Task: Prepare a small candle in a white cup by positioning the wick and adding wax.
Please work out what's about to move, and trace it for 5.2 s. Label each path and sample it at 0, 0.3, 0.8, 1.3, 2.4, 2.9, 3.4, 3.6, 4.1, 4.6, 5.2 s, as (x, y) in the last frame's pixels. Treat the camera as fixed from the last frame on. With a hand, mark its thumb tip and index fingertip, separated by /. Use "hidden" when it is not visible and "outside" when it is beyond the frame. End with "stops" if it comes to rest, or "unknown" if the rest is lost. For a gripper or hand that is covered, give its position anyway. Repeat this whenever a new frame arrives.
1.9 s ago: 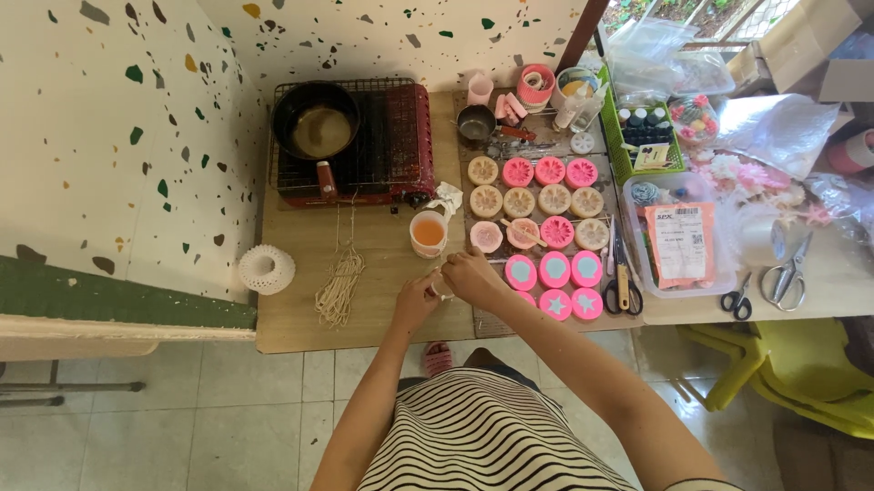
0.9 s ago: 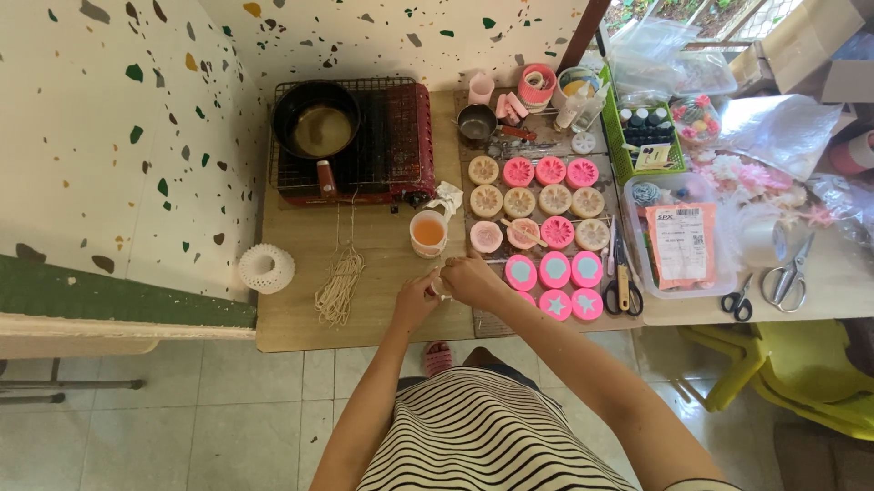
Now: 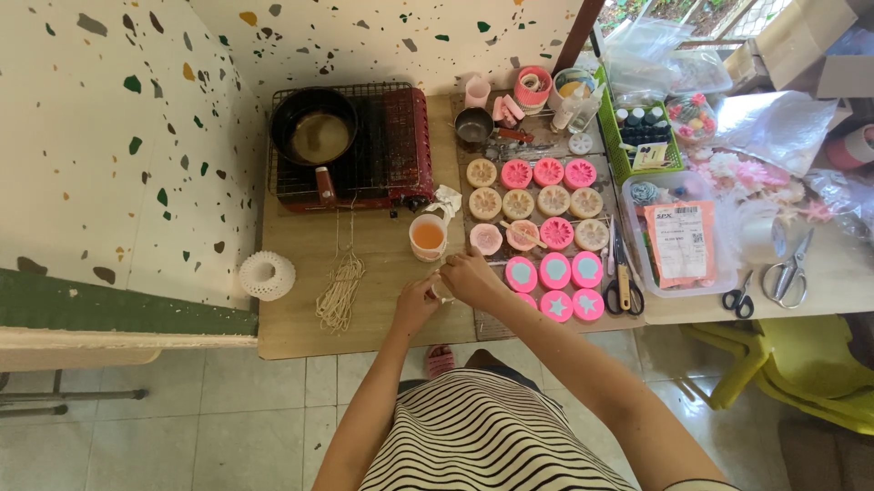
small metal spoon: hidden hidden (464, 269) (461, 273) (448, 226) (431, 229) hidden hidden hidden hidden hidden
left hand: (440, 302)/(439, 271) (442, 302)/(439, 270) (440, 303)/(433, 267) (425, 298)/(420, 265) (418, 272)/(407, 249) (432, 262)/(415, 224) (435, 264)/(411, 226) (433, 262)/(413, 224) (430, 263)/(415, 225) (430, 261)/(415, 226) (424, 267)/(410, 229)
right hand: (443, 278)/(447, 276) (446, 282)/(450, 282) (472, 285)/(468, 274) (476, 293)/(469, 282) (465, 214)/(469, 213) (432, 235)/(435, 232) (426, 233)/(428, 229) (425, 230)/(424, 226) (427, 233)/(430, 230) (428, 234)/(429, 230) (429, 233)/(437, 235)

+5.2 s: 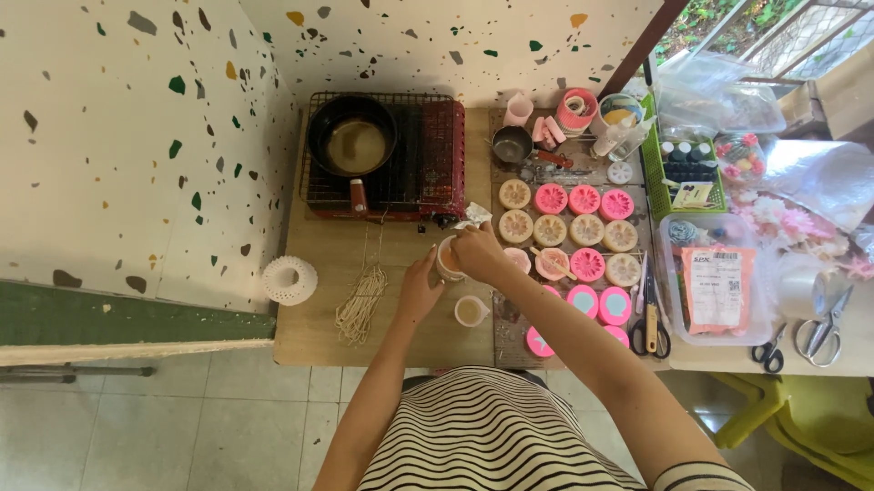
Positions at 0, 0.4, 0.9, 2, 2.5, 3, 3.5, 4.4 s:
small metal spoon: hidden hidden hidden hidden hidden (467, 241) (483, 260) (477, 296)
left hand: (443, 283)/(434, 243) (435, 286)/(423, 253) (430, 295)/(427, 272) (444, 315)/(443, 286) (445, 320)/(441, 287) (448, 319)/(445, 287) (453, 321)/(450, 289) (462, 313)/(459, 282)
right hand: (454, 251)/(461, 253) (452, 247)/(452, 244) (449, 246)/(450, 242) (456, 259)/(458, 259) (460, 256)/(461, 258) (476, 262)/(474, 252) (502, 290)/(496, 278) (480, 305)/(477, 299)

